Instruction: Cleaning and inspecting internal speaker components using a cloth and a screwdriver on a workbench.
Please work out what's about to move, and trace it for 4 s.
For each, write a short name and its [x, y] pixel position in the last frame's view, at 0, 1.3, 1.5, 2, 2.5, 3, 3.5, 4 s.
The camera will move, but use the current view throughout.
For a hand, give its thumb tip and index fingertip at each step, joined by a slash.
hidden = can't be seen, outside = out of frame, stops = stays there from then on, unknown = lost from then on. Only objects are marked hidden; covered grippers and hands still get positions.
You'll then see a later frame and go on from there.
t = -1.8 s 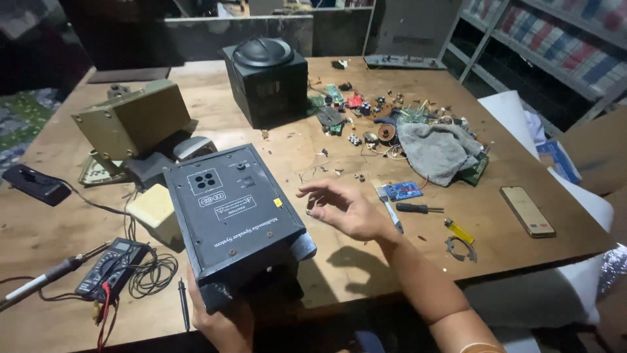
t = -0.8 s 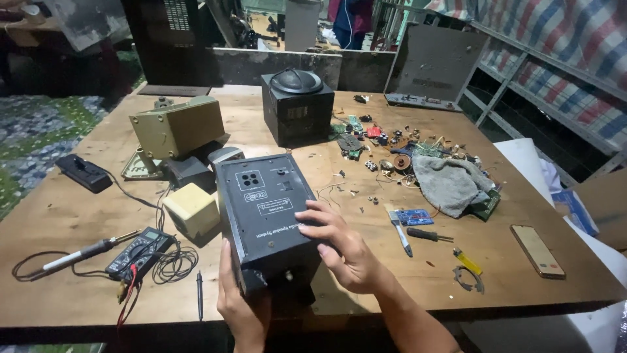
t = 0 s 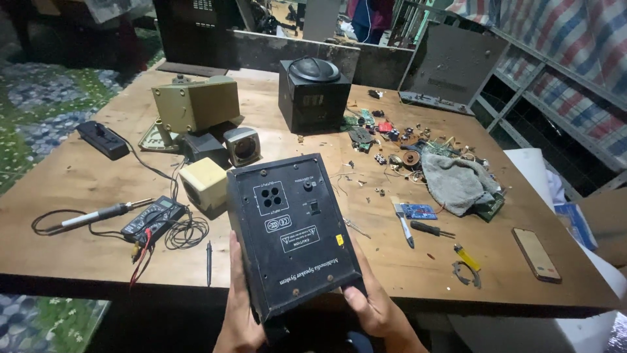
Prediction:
large black multimedia speaker box: [292, 238] [309, 180] [303, 182] [315, 195] [328, 205] [344, 205] [347, 212] [332, 203]
left hand: [282, 304]/[233, 238] [248, 192]/[238, 183] [243, 188]/[235, 179] [240, 195]/[246, 182] [237, 214]/[255, 206] [242, 190]/[262, 191] [271, 233]/[280, 222] [258, 213]/[282, 201]
right hand: [347, 284]/[345, 232] [358, 222]/[355, 191] [350, 222]/[349, 189] [368, 267]/[360, 241] [389, 252]/[367, 252] [404, 245]/[400, 243] [393, 248]/[389, 246] [360, 236]/[351, 237]

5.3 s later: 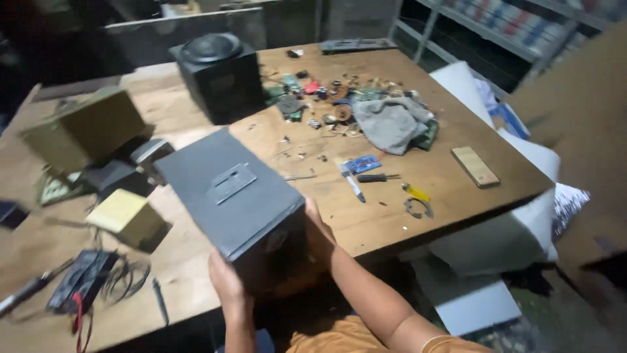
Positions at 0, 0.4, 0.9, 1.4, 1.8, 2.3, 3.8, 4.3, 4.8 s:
large black multimedia speaker box: [238, 208] [230, 204] [234, 202] [231, 202] [239, 193] [235, 189] [226, 192] [222, 199] [221, 199]
gray cleaning cloth: [392, 122] [392, 122] [392, 122] [392, 122] [392, 122] [390, 118] [296, 239] [309, 215] [297, 175]
left hand: [212, 251]/[223, 240] [216, 257]/[214, 247] [260, 267]/[215, 252] [258, 267]/[212, 250] [255, 253]/[243, 224] [251, 257]/[244, 232] [235, 261]/[232, 237] [236, 264]/[223, 244] [240, 270]/[225, 247]
right hand: [298, 201]/[292, 194] [361, 191]/[376, 170] [379, 184]/[383, 173] [372, 178]/[368, 172] [396, 143]/[409, 122] [447, 63]/[445, 64] [266, 280]/[260, 266] [278, 244]/[279, 241] [310, 178]/[288, 166]

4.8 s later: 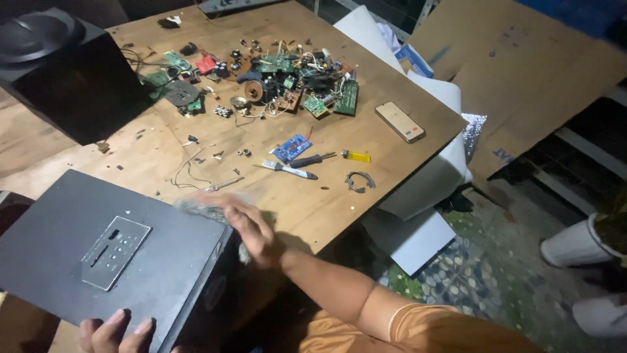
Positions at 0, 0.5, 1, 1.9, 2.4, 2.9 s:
large black multimedia speaker box: [120, 263] [133, 266] [149, 263] [142, 255] [135, 272] [154, 243]
gray cleaning cloth: [211, 216] [140, 223] [17, 241] [193, 275] [243, 284] [243, 284]
left hand: [179, 340]/[147, 321] outside/[158, 330] [184, 351]/[159, 320] [178, 346]/[157, 316] outside outside/[100, 345]
right hand: [231, 209]/[198, 199] [173, 231]/[124, 257] [90, 304]/[21, 317] [140, 192]/[127, 195] [251, 237]/[250, 191] [195, 335]/[227, 240]

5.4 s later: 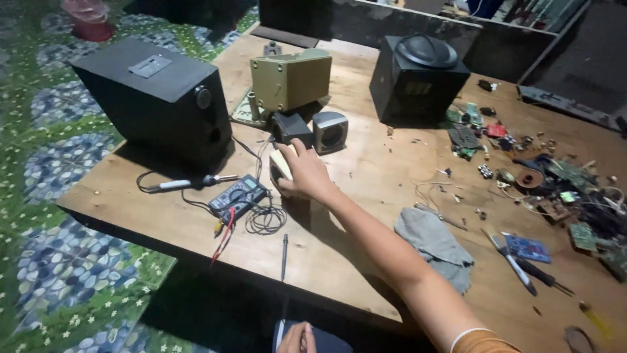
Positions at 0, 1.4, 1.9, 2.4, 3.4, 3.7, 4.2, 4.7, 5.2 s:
gray cleaning cloth: [434, 245] [431, 258] [418, 234] [361, 247] [358, 219] [394, 226] [384, 237] [386, 276] [417, 286]
small cream cube speaker: [288, 169] [385, 257] [375, 253] [362, 261] [374, 255] [377, 253] [371, 259] [366, 252] [387, 256]
left hand: [305, 326]/[311, 327] [395, 283]/[335, 213] [386, 286]/[344, 225] [378, 285]/[347, 236] [395, 280]/[345, 237] [386, 276]/[339, 230] [390, 278]/[351, 241] [389, 299]/[375, 263] [377, 273]/[382, 261]
right hand: [281, 181]/[278, 145] [405, 247]/[399, 223] [420, 232]/[425, 210] [345, 228]/[347, 229] [359, 218]/[354, 219] [407, 220]/[388, 220] [380, 251]/[391, 222] [396, 269]/[402, 225] [426, 288]/[426, 237]

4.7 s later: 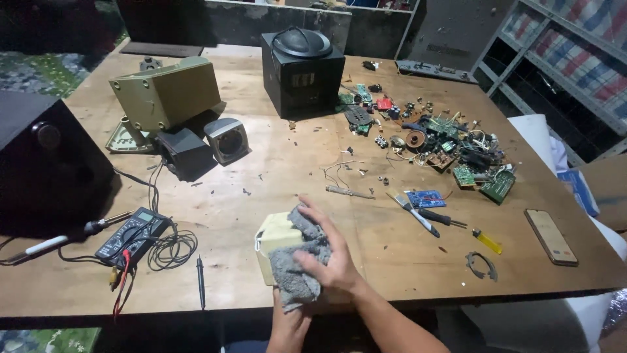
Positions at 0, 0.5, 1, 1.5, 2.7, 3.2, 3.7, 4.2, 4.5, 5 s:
gray cleaning cloth: [299, 263] [327, 262] [333, 266] [306, 278] [328, 238] stops
small cream cube speaker: [282, 245] [295, 243] [297, 248] [277, 241] outside outside outside outside outside hidden
small silver and black speaker: [226, 140] [226, 140] [226, 140] [226, 140] [226, 140] [226, 140] [226, 140] [221, 138] [240, 153] [292, 234]
left hand: [318, 281]/[301, 252] [295, 263]/[303, 249] [309, 276]/[303, 237] [257, 247]/[297, 229] outside outside [77, 218]/[34, 209] [252, 275]/[250, 276] [240, 286]/[238, 285] [288, 253]/[266, 212]
right hand: [297, 255]/[298, 211] [327, 262]/[319, 215] [328, 265]/[317, 222] [310, 274]/[313, 234] [343, 230]/[348, 204] [345, 230]/[350, 205] [300, 199]/[299, 158] [216, 156]/[208, 123] [237, 164]/[233, 131] [283, 241]/[271, 215]

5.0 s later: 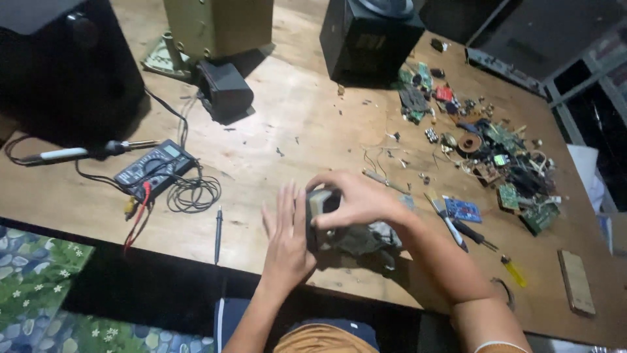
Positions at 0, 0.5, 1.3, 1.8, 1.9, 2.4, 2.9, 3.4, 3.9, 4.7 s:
gray cleaning cloth: [370, 238] [370, 238] [287, 218] [332, 189] [351, 194] [378, 205] [371, 210] [350, 202] [357, 238] [365, 239]
small silver and black speaker: [322, 218] [307, 215] [314, 214] [319, 214] [317, 216] [312, 218] [300, 229] [298, 231] [292, 230] [291, 230]
left hand: [311, 234]/[302, 189] [332, 243]/[282, 198] [318, 237]/[302, 234] [322, 247]/[290, 197] [321, 249]/[284, 197] [313, 249]/[279, 204] [304, 248]/[256, 215] [316, 257]/[265, 219] [307, 255]/[264, 221] [301, 254]/[261, 221]
right hand: [316, 226]/[305, 192] [370, 238]/[373, 196] [291, 223]/[281, 206] [328, 192]/[324, 185] [355, 191]/[349, 185] [339, 223]/[351, 188] [292, 264]/[321, 208] [355, 221]/[364, 192] [367, 267]/[362, 237] [372, 178]/[374, 167]

